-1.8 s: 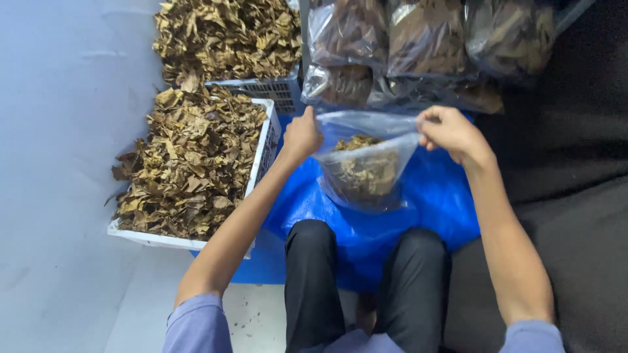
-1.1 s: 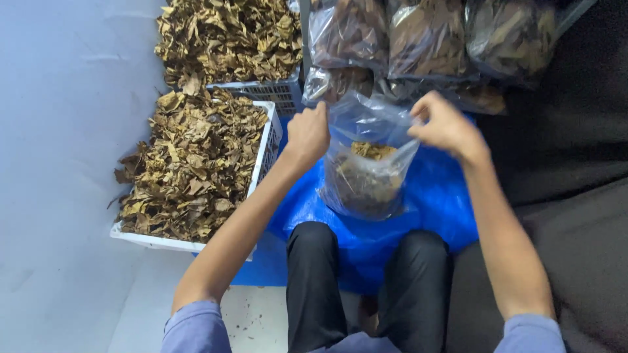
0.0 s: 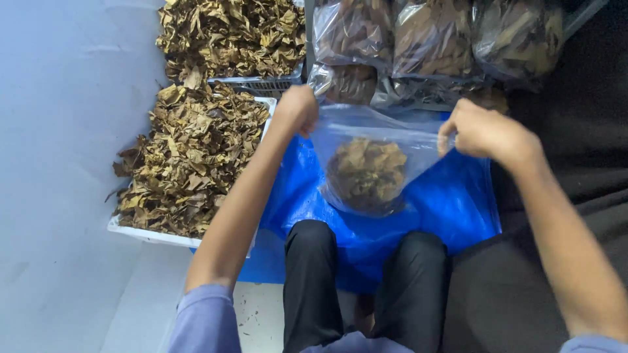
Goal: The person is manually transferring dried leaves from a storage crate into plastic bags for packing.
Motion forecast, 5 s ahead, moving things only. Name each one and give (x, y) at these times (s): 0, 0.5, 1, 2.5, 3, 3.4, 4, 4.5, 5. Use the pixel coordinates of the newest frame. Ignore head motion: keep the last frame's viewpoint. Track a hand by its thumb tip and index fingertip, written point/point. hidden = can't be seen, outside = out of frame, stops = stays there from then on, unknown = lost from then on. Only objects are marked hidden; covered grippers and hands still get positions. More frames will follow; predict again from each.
clear plastic bag partly filled with dried leaves: (368, 162) (350, 165) (355, 164) (358, 162) (356, 168) (363, 148) (360, 144) (363, 144) (355, 149)
left hand: (309, 123)/(308, 128) (306, 110)/(305, 111) (285, 117)/(289, 121) (337, 215)/(315, 187) (335, 221)/(311, 169) (345, 197)/(321, 146) (345, 192)/(318, 151) (348, 197)/(318, 154) (292, 196)/(272, 169)
right hand: (471, 144)/(447, 155) (421, 157)/(411, 116) (430, 154)/(430, 151) (388, 298)/(400, 308) (355, 217)/(379, 177) (362, 201)/(382, 160) (359, 191)/(386, 161) (363, 191)/(395, 160) (394, 135)/(386, 126)

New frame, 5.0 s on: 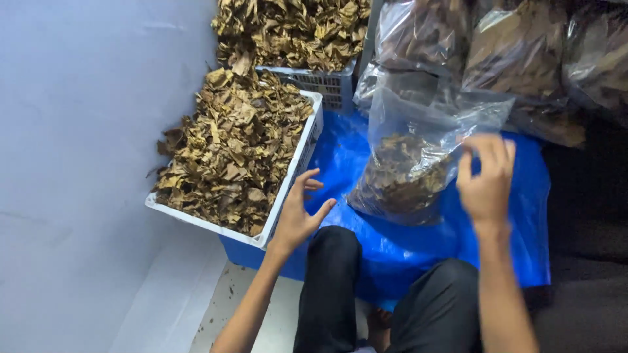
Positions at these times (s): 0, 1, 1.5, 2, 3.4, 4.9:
left hand: (336, 202)/(320, 170) (419, 121)/(418, 118) (430, 117)/(415, 114) (392, 123)/(404, 109) (398, 89)/(373, 107) (372, 90)/(372, 91)
right hand: (460, 155)/(454, 144) (448, 140)/(450, 132) (488, 137)/(478, 133) (501, 175)/(496, 166) (521, 160)/(518, 159) (543, 115)/(546, 132)

